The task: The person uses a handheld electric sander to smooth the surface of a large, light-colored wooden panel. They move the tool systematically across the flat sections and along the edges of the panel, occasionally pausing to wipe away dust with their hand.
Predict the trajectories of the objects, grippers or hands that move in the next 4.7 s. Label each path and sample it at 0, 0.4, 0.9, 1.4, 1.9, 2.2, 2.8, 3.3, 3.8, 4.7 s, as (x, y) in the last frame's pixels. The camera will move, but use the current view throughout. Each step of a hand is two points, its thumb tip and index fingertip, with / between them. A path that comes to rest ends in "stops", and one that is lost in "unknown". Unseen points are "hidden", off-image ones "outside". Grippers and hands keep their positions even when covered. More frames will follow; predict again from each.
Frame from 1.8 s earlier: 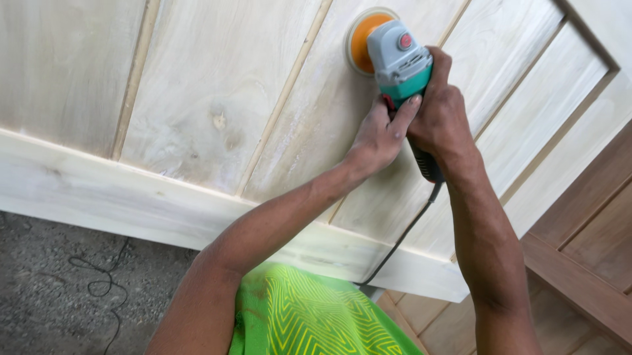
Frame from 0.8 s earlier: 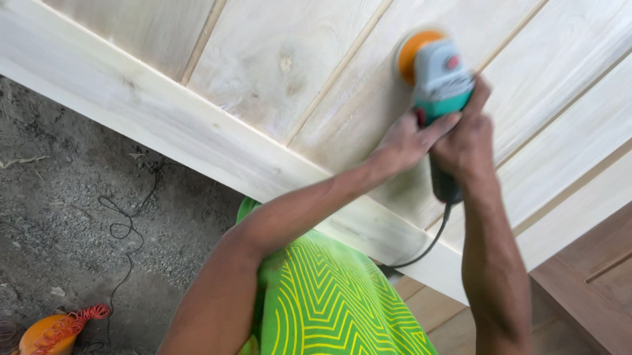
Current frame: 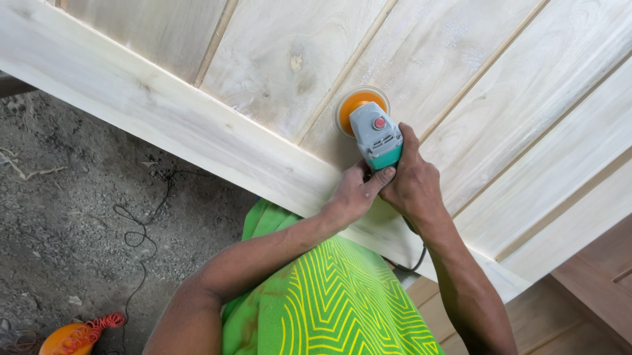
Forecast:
teal and grey electric sander with orange disc: (379, 144) (367, 144) (376, 135) (464, 54) outside outside outside outside outside outside
left hand: (389, 171)/(384, 164) (376, 168)/(374, 158) (384, 163)/(382, 149) (475, 84)/(460, 79) outside/(554, 19) outside outside outside outside outside
right hand: (377, 171)/(408, 126) (365, 169)/(394, 123) (370, 167)/(407, 117) (443, 84)/(503, 29) (556, 4)/outside outside outside outside outside outside

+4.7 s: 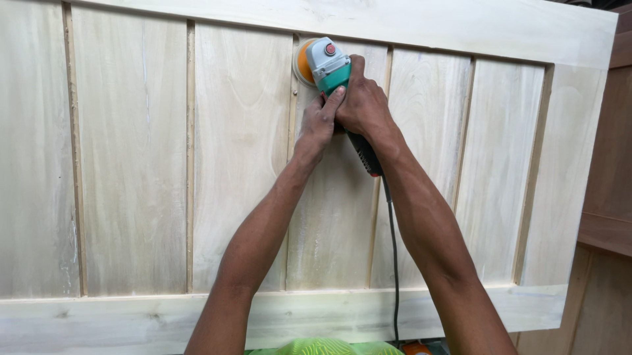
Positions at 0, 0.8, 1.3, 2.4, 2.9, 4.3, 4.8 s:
teal and grey electric sander with orange disc: (332, 74) (379, 112) (387, 182) (379, 269) (359, 282) (318, 324) (312, 322)
left hand: (343, 86)/(345, 94) (324, 117)/(327, 108) (324, 116)/(314, 97) (362, 341)/(352, 309) (338, 343)/(329, 318) (330, 350)/(337, 330) (323, 348)/(330, 332)
right hand: (329, 97)/(354, 59) (377, 144)/(401, 96) (382, 207)/(401, 164) (380, 295)/(392, 249) (360, 308)/(373, 262) (332, 345)/(328, 303) (321, 343)/(321, 301)

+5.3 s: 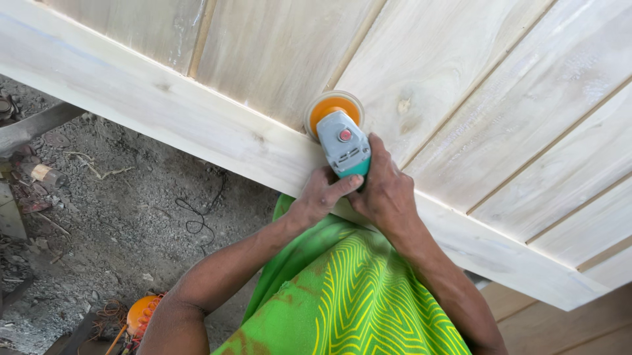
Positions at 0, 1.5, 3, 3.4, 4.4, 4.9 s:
teal and grey electric sander with orange disc: (349, 155) outside outside outside outside outside
left hand: (356, 179)/(360, 173) outside outside outside outside outside
right hand: (351, 184)/(378, 133) outside outside outside outside outside

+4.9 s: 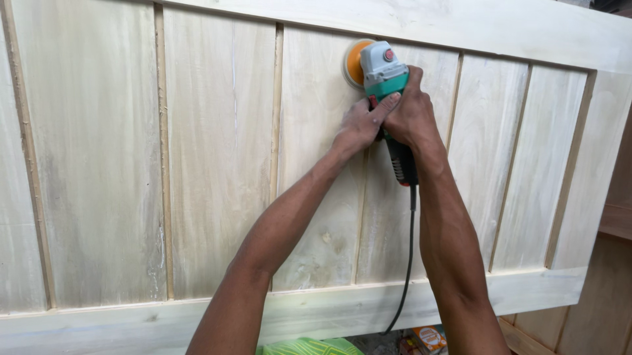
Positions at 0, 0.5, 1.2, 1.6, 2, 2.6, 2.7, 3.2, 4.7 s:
teal and grey electric sander with orange disc: (386, 78) (373, 143) (386, 122) (382, 193) (381, 125) (373, 116) (365, 127) (374, 246) (335, 290)
left hand: (397, 97)/(386, 115) (388, 158)/(378, 158) (401, 142)/(391, 150) (400, 210)/(390, 192) (399, 142)/(386, 138) (377, 117)/(371, 126) (376, 139)/(370, 149) (395, 266)/(385, 252) (356, 313)/(355, 300)
right hand: (377, 106)/(407, 71) (369, 167)/(392, 124) (386, 144)/(408, 106) (383, 214)/(399, 171) (379, 150)/(398, 107) (364, 132)/(378, 113) (363, 146)/(377, 121) (384, 263)/(392, 226) (342, 319)/(353, 270)

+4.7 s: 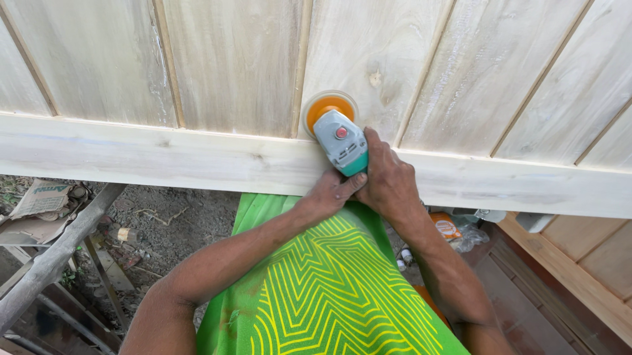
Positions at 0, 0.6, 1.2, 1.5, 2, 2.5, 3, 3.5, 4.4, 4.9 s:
teal and grey electric sander with orange disc: (346, 151) (353, 152) (413, 101) (423, 10) outside outside (358, 112) (350, 129) (340, 140) (349, 67)
left hand: (364, 178)/(367, 169) (375, 176)/(373, 163) (395, 181)/(393, 153) (362, 149)/(377, 112) (381, 13)/outside (364, 77)/(366, 17) (368, 148)/(375, 140) (367, 158)/(374, 150) (361, 168)/(364, 153) (369, 97)/(378, 88)
right hand: (347, 182)/(372, 128) (360, 179)/(381, 128) (407, 135)/(443, 76) (413, 52)/outside outside outside (366, 143)/(382, 83) (360, 160)/(372, 108) (352, 165)/(363, 116) (363, 97)/(375, 30)

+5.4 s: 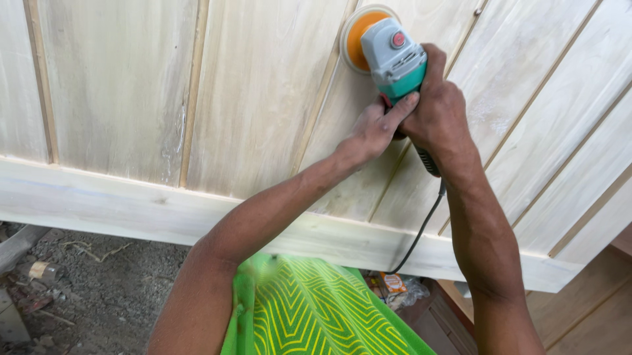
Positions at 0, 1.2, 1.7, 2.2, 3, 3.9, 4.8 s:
teal and grey electric sander with orange disc: (399, 67) outside (433, 60) (365, 208) (356, 220) (359, 206) (399, 235)
left hand: (414, 99)/(405, 99) outside/(449, 16) (433, 87)/(419, 84) (383, 232)/(377, 217) (373, 244)/(366, 228) (373, 232)/(367, 213) (415, 261)/(402, 235)
right hand: (385, 99)/(423, 50) (445, 8)/outside (411, 90)/(457, 50) (376, 231)/(395, 193) (363, 244)/(384, 208) (363, 231)/(386, 194) (400, 253)/(426, 224)

